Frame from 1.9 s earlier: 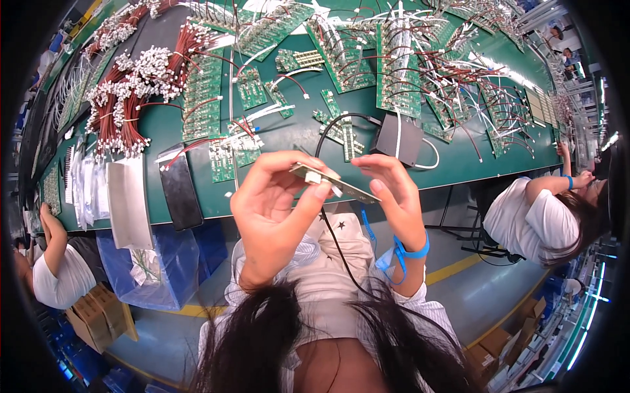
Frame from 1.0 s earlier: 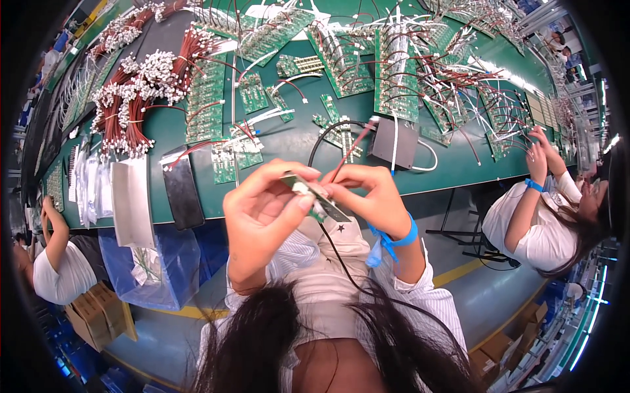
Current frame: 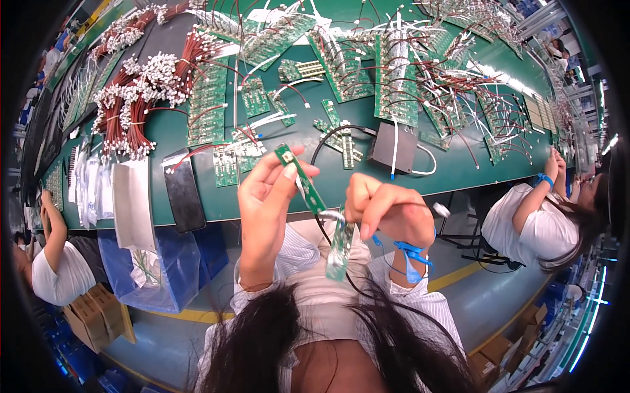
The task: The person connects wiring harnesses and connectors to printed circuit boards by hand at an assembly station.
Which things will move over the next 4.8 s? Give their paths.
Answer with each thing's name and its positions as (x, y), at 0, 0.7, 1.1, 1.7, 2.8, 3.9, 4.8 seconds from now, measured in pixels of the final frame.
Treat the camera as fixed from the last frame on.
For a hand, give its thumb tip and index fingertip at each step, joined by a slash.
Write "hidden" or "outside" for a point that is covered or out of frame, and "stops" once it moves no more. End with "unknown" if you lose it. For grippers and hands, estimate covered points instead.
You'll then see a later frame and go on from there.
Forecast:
narrow green circuit board with white socket: (301, 181) (301, 179) (312, 185) (313, 177) (317, 185) (287, 168) hidden
narrow green circuit board with ribbon cable and red wire: (340, 251) (356, 224) (346, 212) (396, 184) (380, 182) (348, 216) (532, 138)
left hand: (290, 169)/(296, 149) (297, 173)/(297, 151) (313, 182)/(311, 156) (312, 184)/(309, 160) (313, 195)/(313, 174) (289, 178)/(287, 149) (281, 165)/(301, 153)
right hand: (412, 209)/(361, 231) (369, 180)/(355, 165) (347, 187)/(345, 171) (349, 192)/(343, 180) (345, 202)/(343, 181) (342, 233)/(348, 189) (544, 147)/(550, 148)

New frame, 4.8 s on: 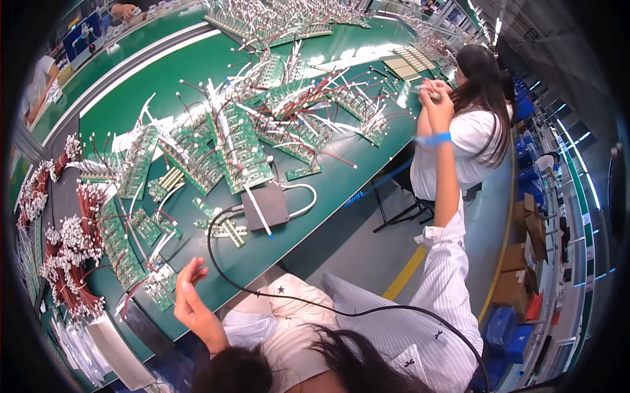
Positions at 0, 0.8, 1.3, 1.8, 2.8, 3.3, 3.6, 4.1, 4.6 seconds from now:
narrow green circuit board with rows of contacts: (232, 232) (232, 232) (232, 232) (235, 230) (223, 286) (177, 309) (162, 301) (169, 297) (153, 309)
left hand: (182, 282)/(194, 261) (173, 283)/(185, 267) (203, 267)/(202, 257) (221, 272)/(215, 259) (222, 277)/(222, 253) (171, 301)/(175, 284) (171, 302)/(165, 291) (176, 297)/(174, 287) (159, 303)/(159, 295)
right hand: (421, 94)/(428, 90) (422, 105)/(426, 106) (392, 147)/(385, 147) (246, 248)/(249, 236) (256, 291)/(253, 285) (198, 288)/(185, 268) (186, 283)/(175, 260) (184, 282)/(182, 272) (183, 274)/(179, 271)

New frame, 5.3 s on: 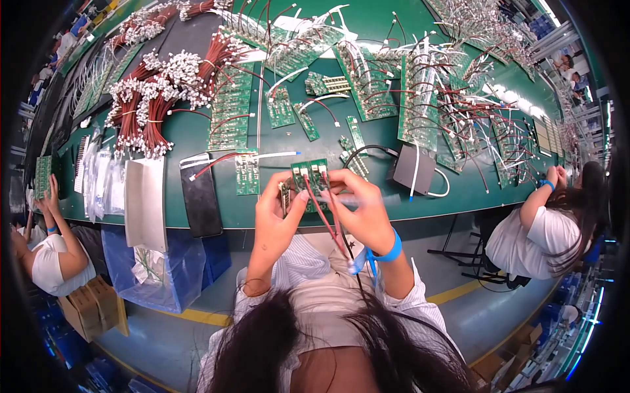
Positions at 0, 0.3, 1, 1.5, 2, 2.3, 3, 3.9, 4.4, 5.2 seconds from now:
narrow green circuit board with rows of contacts: (285, 198) (304, 203) (315, 212) (317, 238) (318, 251) (305, 222) (300, 172) (321, 204) (316, 206) (331, 201)
narrow green circuit board with ribbon cable and red wire: (303, 187) (323, 188) (325, 202) (328, 219) (331, 230) (317, 203) (312, 160) (297, 167) stops
narrow green circuit board with ribbon cable and red wire: (320, 185) (341, 187) (346, 203) (351, 220) (355, 233) (373, 204) (386, 181) (351, 200) (351, 211) (349, 220)
left hand: (309, 194)/(305, 181) (323, 208)/(319, 190) (321, 211)/(323, 197) (330, 216)/(327, 199) (339, 222)/(329, 205) (327, 202)/(318, 191) (307, 171)/(300, 165) (354, 205)/(354, 187) (346, 205)/(342, 192) (342, 193)/(352, 201)
right hand: (326, 195)/(326, 179) (338, 203)/(340, 195) (348, 206)/(343, 194) (355, 213)/(351, 202) (349, 221)/(352, 209) (358, 200)/(363, 186) (387, 183)/(393, 159) (363, 210)/(363, 189) (384, 200)/(383, 192) (360, 244)/(359, 235)

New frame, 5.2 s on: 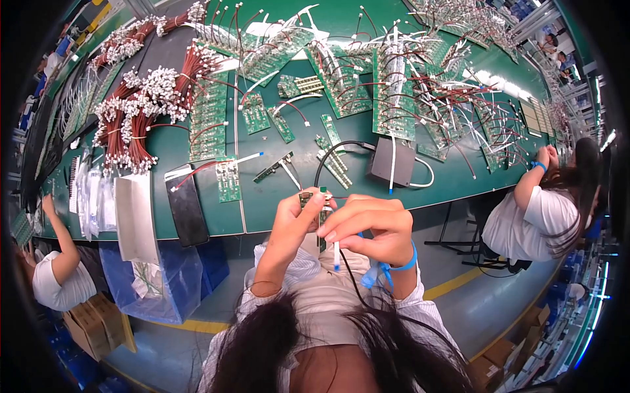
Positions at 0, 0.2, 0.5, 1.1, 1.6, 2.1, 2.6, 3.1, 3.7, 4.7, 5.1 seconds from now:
narrow green circuit board with rows of contacts: (306, 201) (308, 204) (301, 203) (296, 204) (290, 220) (295, 217) (292, 211) (286, 213) (291, 205) (297, 228) (280, 210)
narrow green circuit board with ribbon cable and red wire: (324, 219) (324, 221) (334, 222) (326, 234) (335, 216) (342, 217) (347, 225) (343, 255) (336, 250) hidden hidden
left hand: (318, 193)/(330, 199) (322, 195)/(333, 198) (293, 178)/(320, 174) (257, 174)/(288, 177) (257, 187)/(285, 169) (290, 205)/(279, 157) (294, 200)/(285, 156) (271, 192)/(287, 153) (262, 182)/(276, 165) (330, 219)/(322, 212) (241, 185)/(273, 182)
right hand: (336, 242)/(333, 233) (340, 238)/(333, 226) (350, 227)/(347, 222) (336, 205)/(330, 209) (312, 249)/(314, 230) (309, 256)/(315, 235) (346, 259)/(338, 240) (355, 234)/(341, 238) (353, 224)/(338, 239) (334, 224)/(339, 222) (329, 220)/(329, 222)

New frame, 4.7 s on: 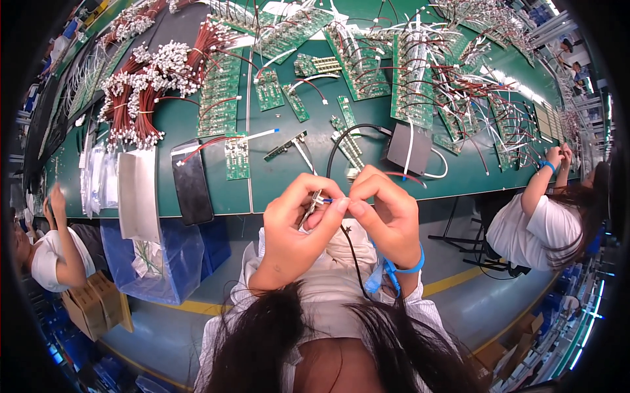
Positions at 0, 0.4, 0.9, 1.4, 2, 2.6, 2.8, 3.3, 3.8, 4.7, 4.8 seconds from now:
narrow green circuit board with rows of contacts: (310, 209) (293, 189) (308, 177) (308, 179) (311, 179) (310, 179) (310, 179) (310, 179) (305, 181) (314, 173) (313, 173)
left hand: (345, 202)/(338, 193) (253, 159)/(288, 158) (265, 163)/(299, 153) (263, 164)/(299, 156) (266, 165)/(304, 156) (266, 166)/(304, 156) (266, 166)/(303, 156) (268, 167)/(304, 158) (268, 170)/(305, 161) (284, 159)/(299, 151) (284, 159)/(299, 151)
right hand: (349, 207)/(354, 205) (345, 203)/(344, 205) (328, 199)/(327, 202) (330, 200)/(330, 202) (330, 200)/(330, 201) (329, 201)/(328, 204) (330, 201)/(329, 203) (330, 200)/(331, 201) (327, 198)/(333, 195) (332, 185)/(338, 191) (332, 186)/(338, 191)

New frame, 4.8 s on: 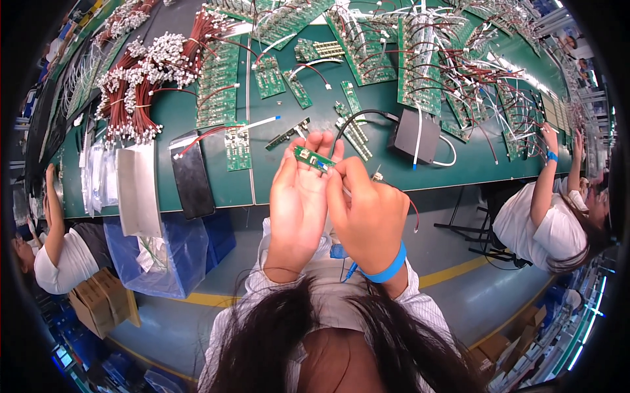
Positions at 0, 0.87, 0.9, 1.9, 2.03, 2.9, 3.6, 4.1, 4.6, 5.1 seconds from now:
narrow green circuit board with rows of contacts: (318, 162) (317, 164) (317, 164) (320, 161) (320, 161) (317, 160) (314, 162) (315, 164) (308, 158) (303, 160)

